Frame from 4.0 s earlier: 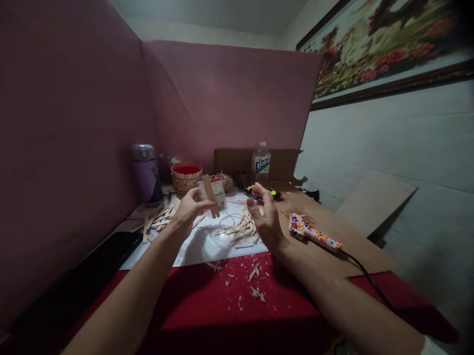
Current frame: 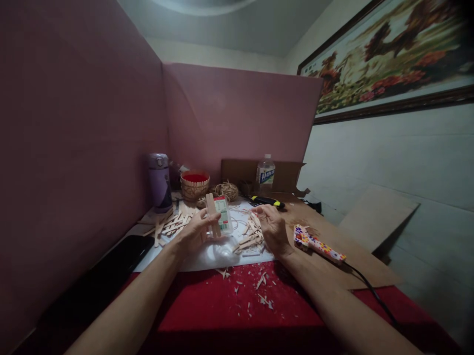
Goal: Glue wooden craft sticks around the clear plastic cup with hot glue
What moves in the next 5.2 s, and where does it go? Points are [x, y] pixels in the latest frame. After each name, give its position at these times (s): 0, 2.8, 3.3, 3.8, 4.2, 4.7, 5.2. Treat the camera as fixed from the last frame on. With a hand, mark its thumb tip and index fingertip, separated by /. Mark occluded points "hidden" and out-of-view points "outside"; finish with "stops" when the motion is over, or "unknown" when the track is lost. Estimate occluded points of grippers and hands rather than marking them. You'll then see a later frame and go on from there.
clear plastic cup with glued sticks: [220, 216] [223, 208] [225, 209] [189, 196] [190, 195] [195, 196] [176, 192]
bunch of wooden craft sticks: hidden hidden hidden [203, 205] [239, 209] [255, 221] [261, 221]
left hand: [223, 214]/[220, 210] [235, 225]/[213, 192] [235, 226]/[214, 193] [208, 200]/[183, 187] [208, 198]/[186, 191] [213, 200]/[190, 191] [186, 190]/[170, 193]

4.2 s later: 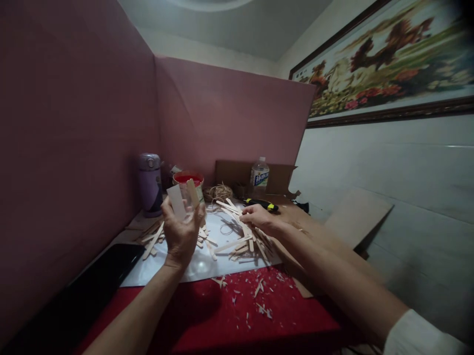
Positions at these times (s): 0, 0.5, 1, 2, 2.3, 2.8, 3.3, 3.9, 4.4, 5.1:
clear plastic cup with glued sticks: [186, 201] [192, 202] [170, 198] [192, 206] [214, 218] [215, 220] [217, 220] [232, 223] stops
bunch of wooden craft sticks: [240, 217] [256, 230] [264, 232] stops
single wooden craft stick: hidden hidden [224, 231] [246, 213] [253, 208] [248, 214] [247, 215] [238, 222] [241, 219] [242, 219]
left hand: [205, 204]/[181, 196] [210, 206]/[185, 196] [181, 195]/[162, 198] [204, 206]/[188, 204] [221, 226]/[208, 215] [219, 230]/[210, 211] [219, 234]/[214, 209] [226, 227]/[226, 212] [224, 227]/[230, 212] [229, 227]/[229, 216]
right hand: [240, 221]/[245, 222] [250, 228]/[248, 232] [235, 235]/[233, 237] [227, 234]/[225, 236] [254, 210]/[254, 216] [249, 222]/[251, 223] [249, 223]/[250, 224] [241, 231]/[242, 234] stops

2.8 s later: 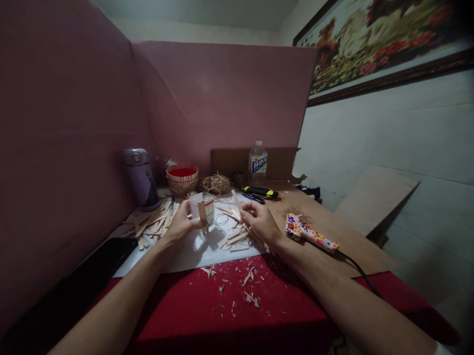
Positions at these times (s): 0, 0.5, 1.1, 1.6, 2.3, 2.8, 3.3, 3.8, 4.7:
clear plastic cup with glued sticks: [202, 211] [204, 211] [214, 213] [213, 213] [215, 213] [212, 209] [203, 212] [201, 200] [201, 200]
single wooden craft stick: [238, 203] [237, 204] [225, 211] [228, 208] [230, 208] [227, 209] [232, 203] [224, 211] [233, 214]
left hand: [208, 221]/[200, 202] [209, 225]/[204, 200] [211, 217]/[214, 202] [208, 218]/[217, 202] [213, 217]/[217, 206] [210, 213]/[212, 201] [206, 224]/[201, 206] [215, 211]/[212, 210] [234, 205]/[236, 217]
right hand: [239, 211]/[242, 212] [239, 212]/[240, 213] [228, 221]/[230, 224] [229, 219]/[232, 222] [231, 220]/[232, 223] [231, 220]/[231, 222] [234, 214]/[237, 216] [228, 220]/[230, 222] [235, 214]/[232, 218]

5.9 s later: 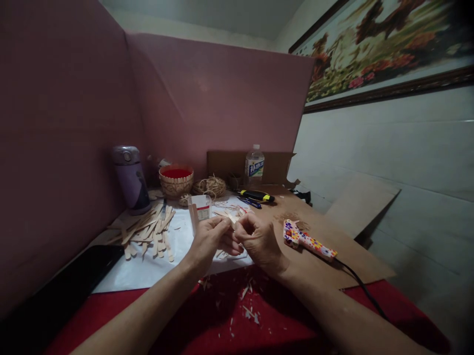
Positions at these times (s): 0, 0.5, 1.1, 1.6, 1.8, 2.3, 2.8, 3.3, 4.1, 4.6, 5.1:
single wooden craft stick: [233, 224] [230, 223] [233, 224] [235, 232] [237, 231] [232, 223] [235, 232] [232, 229] [221, 218] [220, 218] [215, 205]
left hand: [236, 219]/[234, 232] [235, 219]/[233, 232] [235, 214]/[233, 230] [225, 207]/[224, 222] [231, 209]/[229, 224] [236, 217]/[233, 231] [224, 207]/[223, 221] [218, 206]/[219, 219] [209, 199]/[204, 206] [207, 200]/[199, 208] [217, 202]/[215, 210]
right hand: [237, 226]/[239, 233] [231, 224]/[231, 231] [237, 224]/[236, 230] [250, 219]/[247, 224] [247, 218]/[237, 216] [236, 225]/[235, 232] [248, 210]/[250, 219] [239, 219]/[231, 230] [233, 227]/[232, 226] stops

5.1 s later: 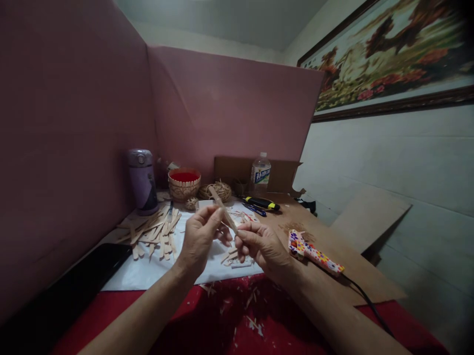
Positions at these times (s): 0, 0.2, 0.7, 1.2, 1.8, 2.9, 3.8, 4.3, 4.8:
single wooden craft stick: [224, 211] [226, 208] [221, 216] [225, 219] [228, 229] [238, 242] [227, 221] [229, 230] [237, 241]
left hand: [227, 208]/[223, 216] [234, 212]/[232, 224] [234, 214]/[227, 229] [234, 226]/[229, 240] [237, 224]/[230, 239] [242, 236]/[234, 251] [240, 222]/[233, 233] [245, 236]/[238, 246] [246, 230]/[242, 240]
right hand: [238, 232]/[237, 234] [238, 232]/[239, 239] [232, 237]/[235, 251] [236, 250]/[237, 258] [236, 248]/[240, 259] [260, 220]/[260, 232] [236, 242]/[239, 252] [242, 249]/[239, 253] [247, 230]/[241, 232]

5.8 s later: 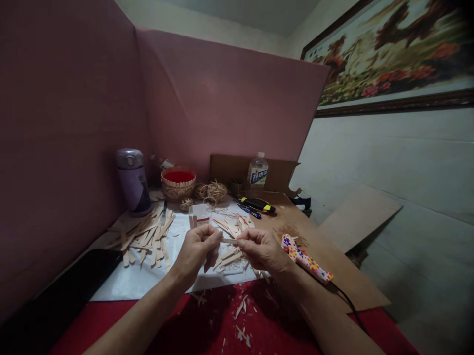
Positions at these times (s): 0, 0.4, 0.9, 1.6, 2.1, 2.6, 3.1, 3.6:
right hand: [235, 240]/[238, 245] [235, 242]/[234, 250] [232, 245]/[235, 253] [232, 246]/[233, 254] [228, 247]/[234, 254] [231, 245]/[232, 253] [232, 245]/[230, 254] [230, 247]/[234, 254]

